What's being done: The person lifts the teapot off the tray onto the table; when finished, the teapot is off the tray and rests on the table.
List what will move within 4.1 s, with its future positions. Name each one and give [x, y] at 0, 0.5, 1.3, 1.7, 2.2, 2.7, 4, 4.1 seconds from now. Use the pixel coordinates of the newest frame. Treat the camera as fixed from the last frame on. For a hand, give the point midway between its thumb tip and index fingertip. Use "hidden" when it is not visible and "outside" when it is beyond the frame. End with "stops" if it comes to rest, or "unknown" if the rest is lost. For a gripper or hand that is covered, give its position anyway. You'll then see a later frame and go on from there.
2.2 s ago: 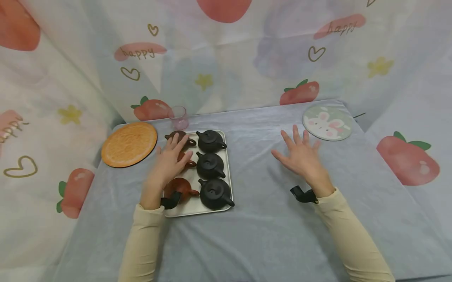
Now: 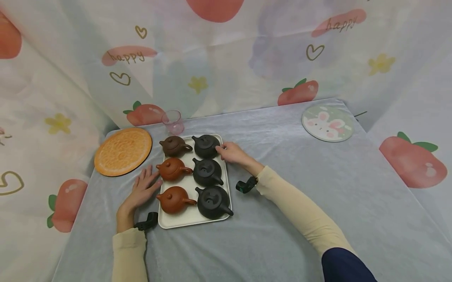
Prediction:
small black teapot: [207, 146] [206, 145] [207, 145] [211, 142] [219, 139] [231, 134] [250, 131] [248, 132]
right hand: [218, 151] [216, 151] [219, 151] [223, 148] [231, 145] [244, 139] [262, 137] [261, 138]

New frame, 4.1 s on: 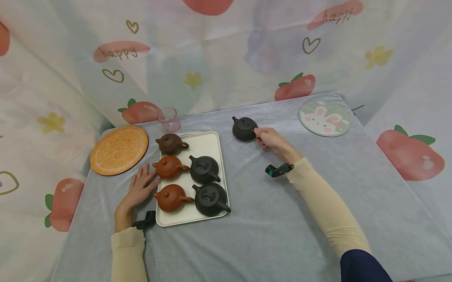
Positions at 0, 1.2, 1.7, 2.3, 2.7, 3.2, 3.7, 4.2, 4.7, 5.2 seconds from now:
small black teapot: [245, 128] [235, 128] [234, 126] stops
right hand: [257, 134] [246, 133] [244, 131] [243, 130] [244, 133] [235, 149] [223, 165] [216, 176] [214, 179] [217, 175]

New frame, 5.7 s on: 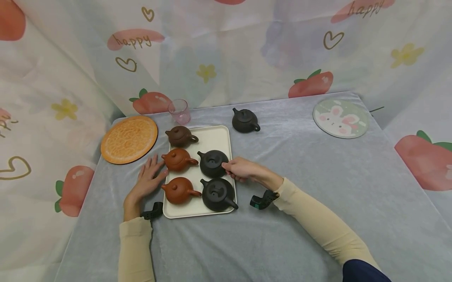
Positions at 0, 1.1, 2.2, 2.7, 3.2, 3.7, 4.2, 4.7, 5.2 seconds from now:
medium black teapot: [214, 163] [216, 159] [234, 152] [241, 152] [248, 150] stops
right hand: [226, 171] [230, 167] [249, 161] [255, 160] [262, 158] stops

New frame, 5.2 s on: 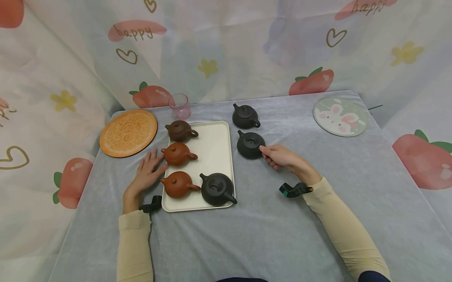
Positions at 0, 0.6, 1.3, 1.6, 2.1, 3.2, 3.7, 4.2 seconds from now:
right hand: [264, 154] [264, 155] [267, 155] [268, 155] [273, 155] [255, 179] [242, 192] [235, 198]

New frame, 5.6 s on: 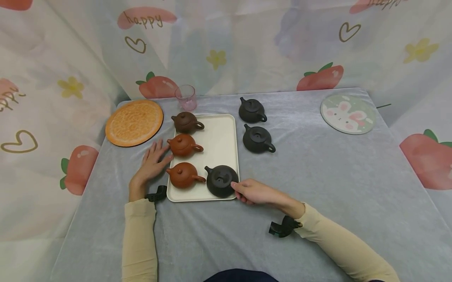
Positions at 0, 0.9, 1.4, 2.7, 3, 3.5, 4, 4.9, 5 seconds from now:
large black teapot: [222, 181] [222, 180] [224, 178] [239, 173] [243, 172] [249, 172] [254, 171] [261, 174] [261, 174]
right hand: [237, 194] [237, 193] [240, 190] [256, 185] [260, 185] [267, 185] [271, 185] [278, 187] [278, 187]

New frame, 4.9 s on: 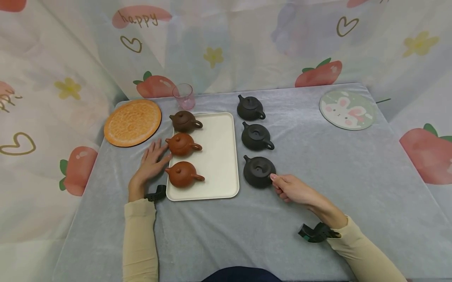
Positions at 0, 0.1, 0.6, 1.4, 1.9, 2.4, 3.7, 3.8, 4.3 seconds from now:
right hand: [277, 184] [277, 185] [277, 186] [276, 189] [276, 190] [278, 188] [255, 156] [250, 153] [228, 139]

